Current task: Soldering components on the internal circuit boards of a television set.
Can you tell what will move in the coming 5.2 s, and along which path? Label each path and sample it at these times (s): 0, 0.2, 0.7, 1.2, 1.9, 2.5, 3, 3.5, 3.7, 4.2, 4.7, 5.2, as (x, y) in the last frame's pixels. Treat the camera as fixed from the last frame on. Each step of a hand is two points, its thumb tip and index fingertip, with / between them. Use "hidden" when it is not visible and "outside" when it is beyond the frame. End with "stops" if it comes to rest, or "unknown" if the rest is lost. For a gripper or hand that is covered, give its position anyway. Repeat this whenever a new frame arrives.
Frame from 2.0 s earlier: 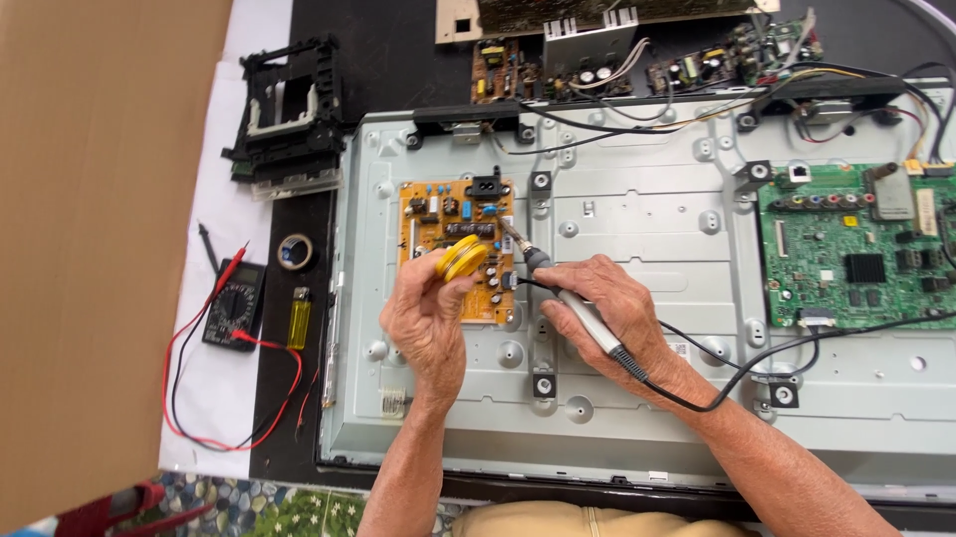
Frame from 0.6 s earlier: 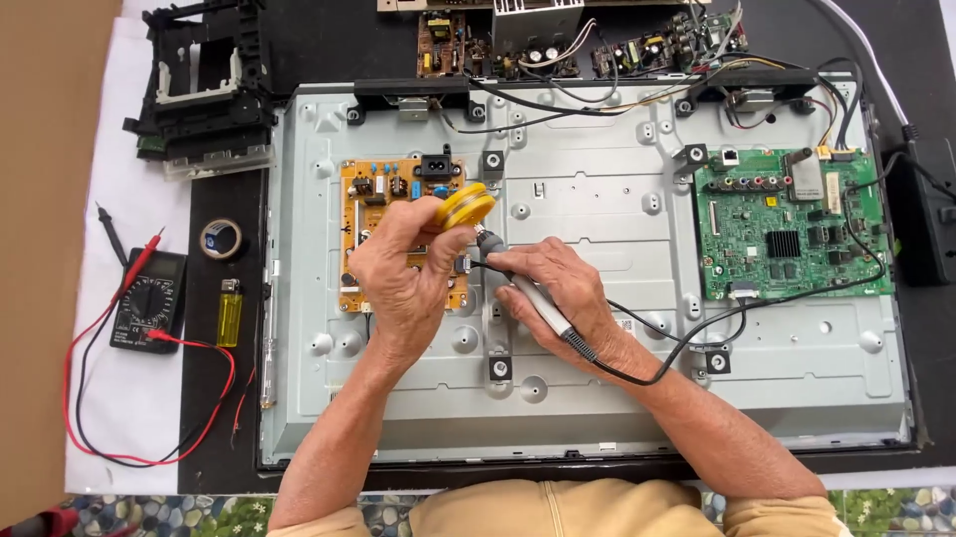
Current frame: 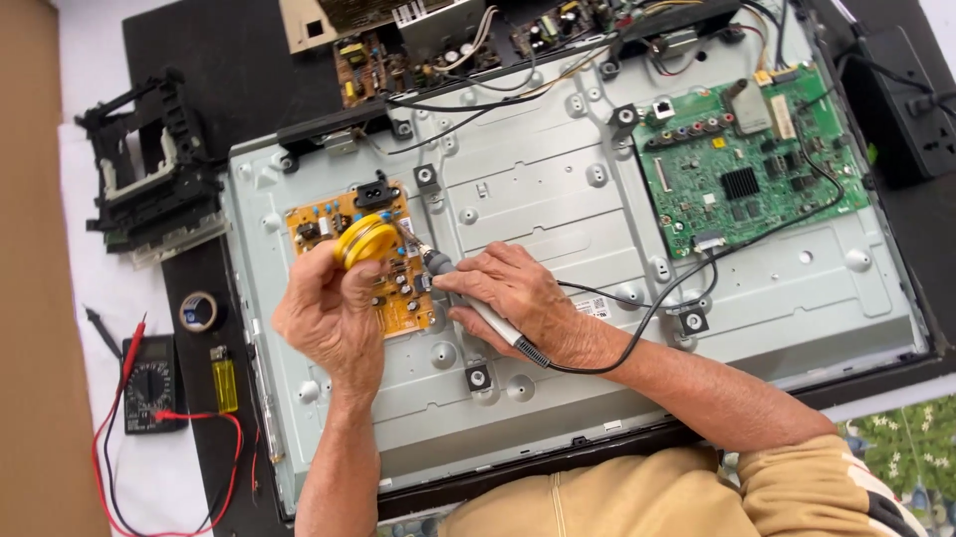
yellow solder wire spool: (364, 242) (355, 247) (350, 251) (353, 245) (345, 245) (349, 245) (355, 248) (397, 257) (396, 258) (393, 259) (390, 258) (371, 253)
left hand: (366, 262)/(347, 244) (362, 262)/(342, 246) (356, 266)/(336, 250) (354, 264)/(333, 250) (352, 261)/(332, 247) (355, 260)/(336, 249) (364, 264)/(344, 251) (403, 271)/(382, 258) (406, 271)/(386, 257) (399, 274)/(379, 259) (394, 272)/(375, 257) (377, 268)/(355, 257)

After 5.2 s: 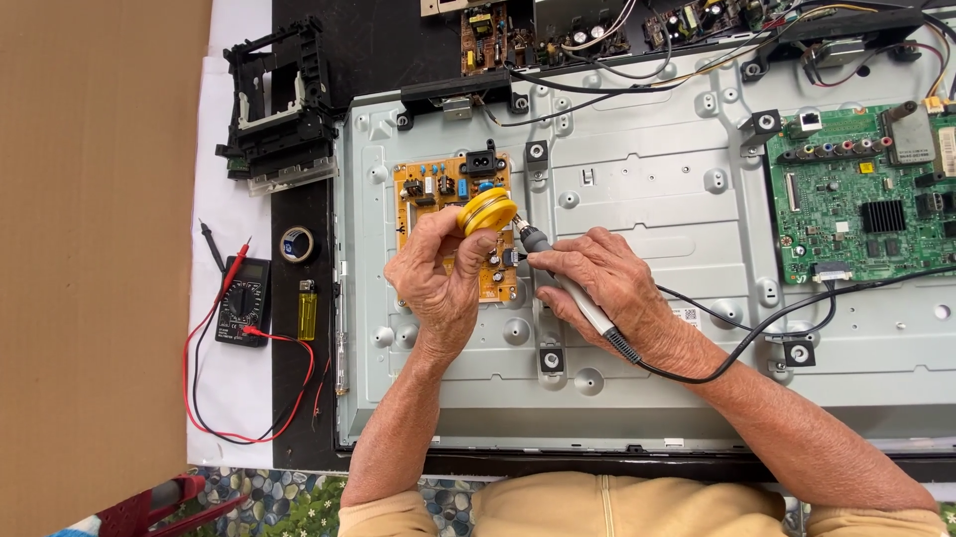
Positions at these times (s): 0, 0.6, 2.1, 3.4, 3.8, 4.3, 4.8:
yellow solder wire spool: (487, 212) (480, 208) (481, 206) (511, 217) (506, 216) (504, 214) (503, 208)
left hand: (490, 228)/(470, 213) (480, 222)/(461, 208) (487, 222)/(466, 208) (512, 234)/(492, 217) (510, 233)/(490, 216) stops

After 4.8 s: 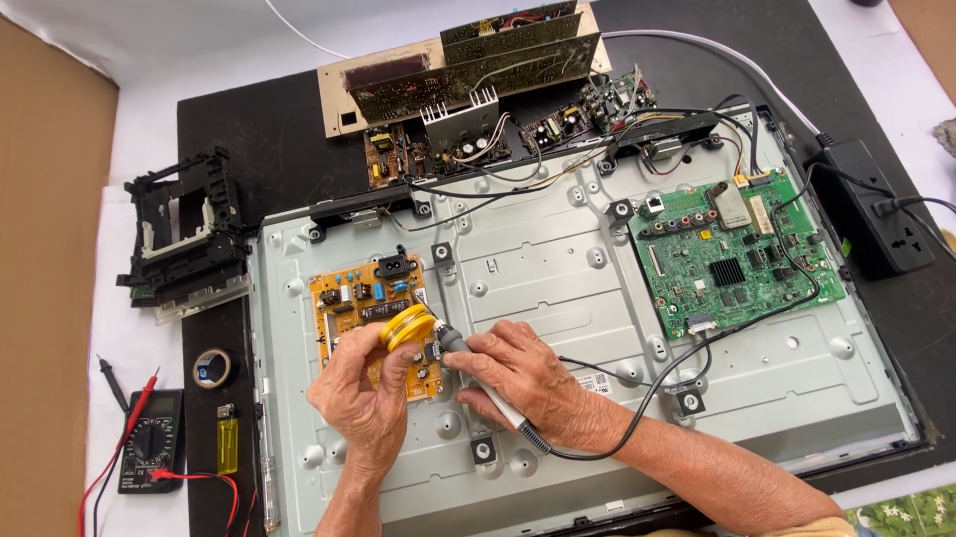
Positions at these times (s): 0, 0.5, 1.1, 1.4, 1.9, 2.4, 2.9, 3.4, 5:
yellow solder wire spool: (408, 327) (407, 328) (375, 321) (390, 322) (399, 325) (389, 327) (380, 331) (383, 326) (358, 293)
white and grey soldering iron: (484, 385) (485, 387) (483, 386) (483, 388) (484, 385) (483, 391) (485, 384) (495, 366) hidden
left hand: (413, 345)/(399, 331) (408, 341)/(394, 326) (378, 338)/(365, 321) (391, 341)/(381, 328) (400, 340)/(391, 328) (395, 332)/(379, 326) (378, 340)/(367, 329) (388, 338)/(371, 327) (370, 310)/(360, 293)
right hand: (458, 388)/(452, 359) (457, 388)/(454, 357) (458, 388)/(452, 360) (456, 389)/(450, 361) (459, 386)/(453, 356) (457, 389)/(447, 362) (459, 390)/(448, 356) (470, 371)/(458, 345) unknown

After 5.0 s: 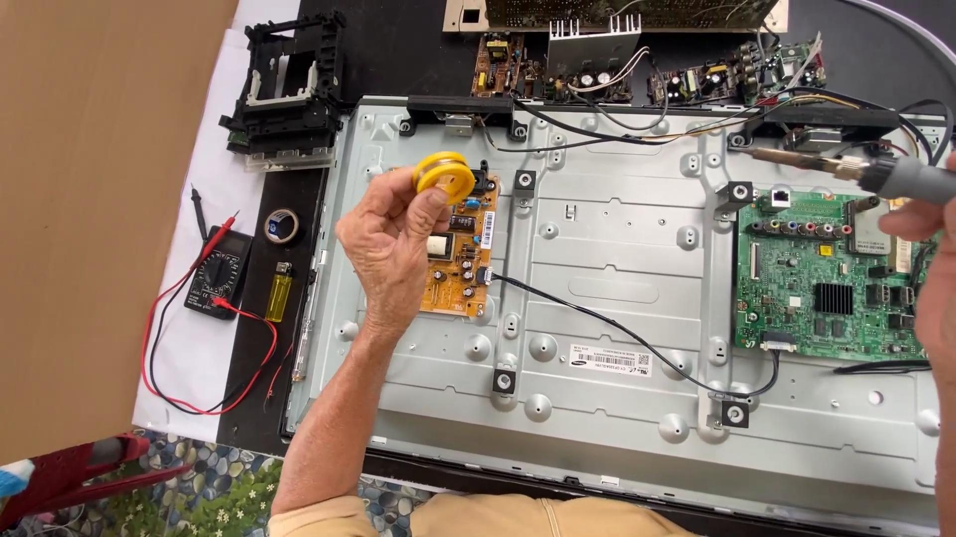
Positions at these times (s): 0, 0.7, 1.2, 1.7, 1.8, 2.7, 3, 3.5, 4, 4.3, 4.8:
yellow solder wire spool: (444, 178) (396, 225) (536, 171) (563, 170) (558, 167) (575, 184) (573, 185) (603, 214) (599, 223) (599, 218) (604, 236)
white and grey soldering iron: hidden (912, 148) (827, 164) (829, 156) (821, 157) (861, 233) outside (897, 241) (889, 247) (934, 249) (841, 237)
left hand: (451, 198)/(444, 180) (383, 235)/(381, 214) (524, 170)/(530, 168) (552, 175)/(557, 169) (555, 175)/(559, 164) (563, 197)/(560, 181) (564, 197)/(559, 183) (604, 225)/(591, 212) (598, 224)/(589, 213) (595, 226)/(593, 211) (594, 231)/(593, 234)

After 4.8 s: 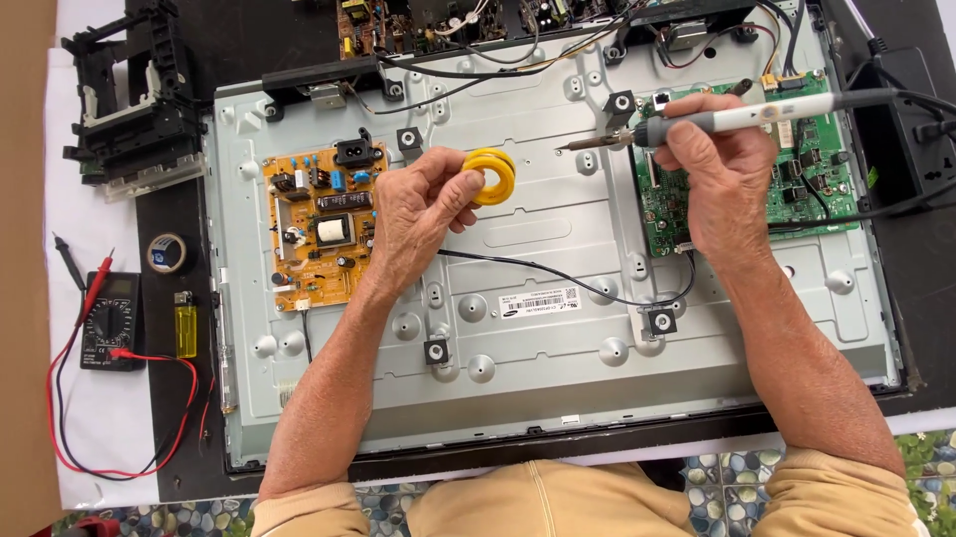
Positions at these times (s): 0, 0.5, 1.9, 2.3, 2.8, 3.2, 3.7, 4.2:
yellow solder wire spool: (487, 176) (488, 166) (462, 146) (474, 156) (476, 159) (486, 167) (639, 161) (636, 138)
white and grey soldering iron: (710, 122) (780, 113) (741, 128) (744, 138) (738, 136) (742, 140) (845, 151) (831, 139)
left hand: (473, 172)/(478, 176) (478, 167)/(488, 174) (448, 147)/(456, 154) (460, 155)/(468, 163) (462, 156)/(471, 163) (473, 166)/(481, 170) (630, 158)/(628, 163) (637, 137)/(638, 144)
right hand: (682, 120)/(681, 109) (755, 99)/(752, 94) (712, 113)/(714, 106) (710, 122)/(706, 119) (707, 122)/(699, 127) (711, 124)/(703, 126) (812, 131)/(802, 140) (811, 123)/(805, 133)

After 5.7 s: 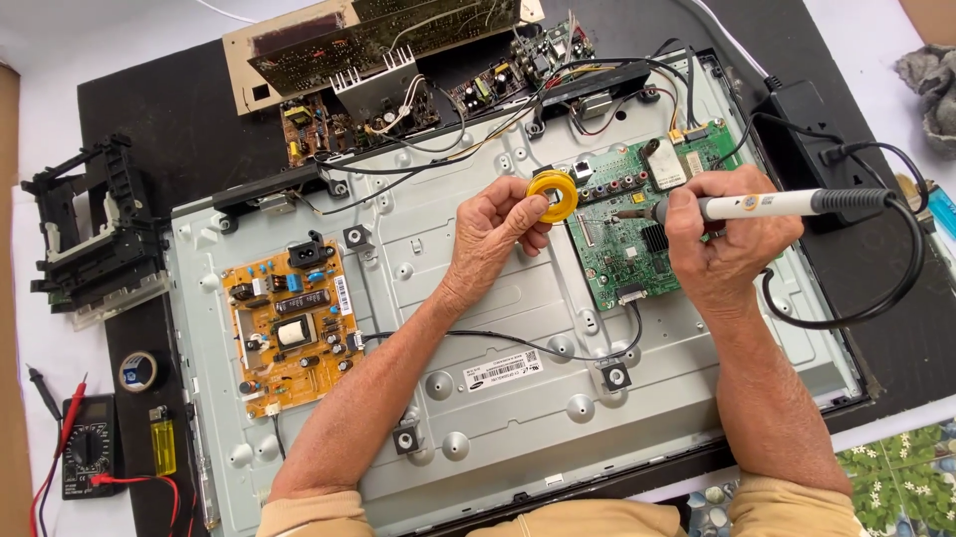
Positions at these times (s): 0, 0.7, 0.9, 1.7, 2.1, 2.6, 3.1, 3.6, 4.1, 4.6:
right hand: (687, 190)/(687, 198) (681, 187)/(680, 200) (677, 187)/(678, 201) (680, 188)/(680, 202) (682, 189)/(681, 203) (679, 180)/(686, 188) (671, 181)/(680, 188) stops

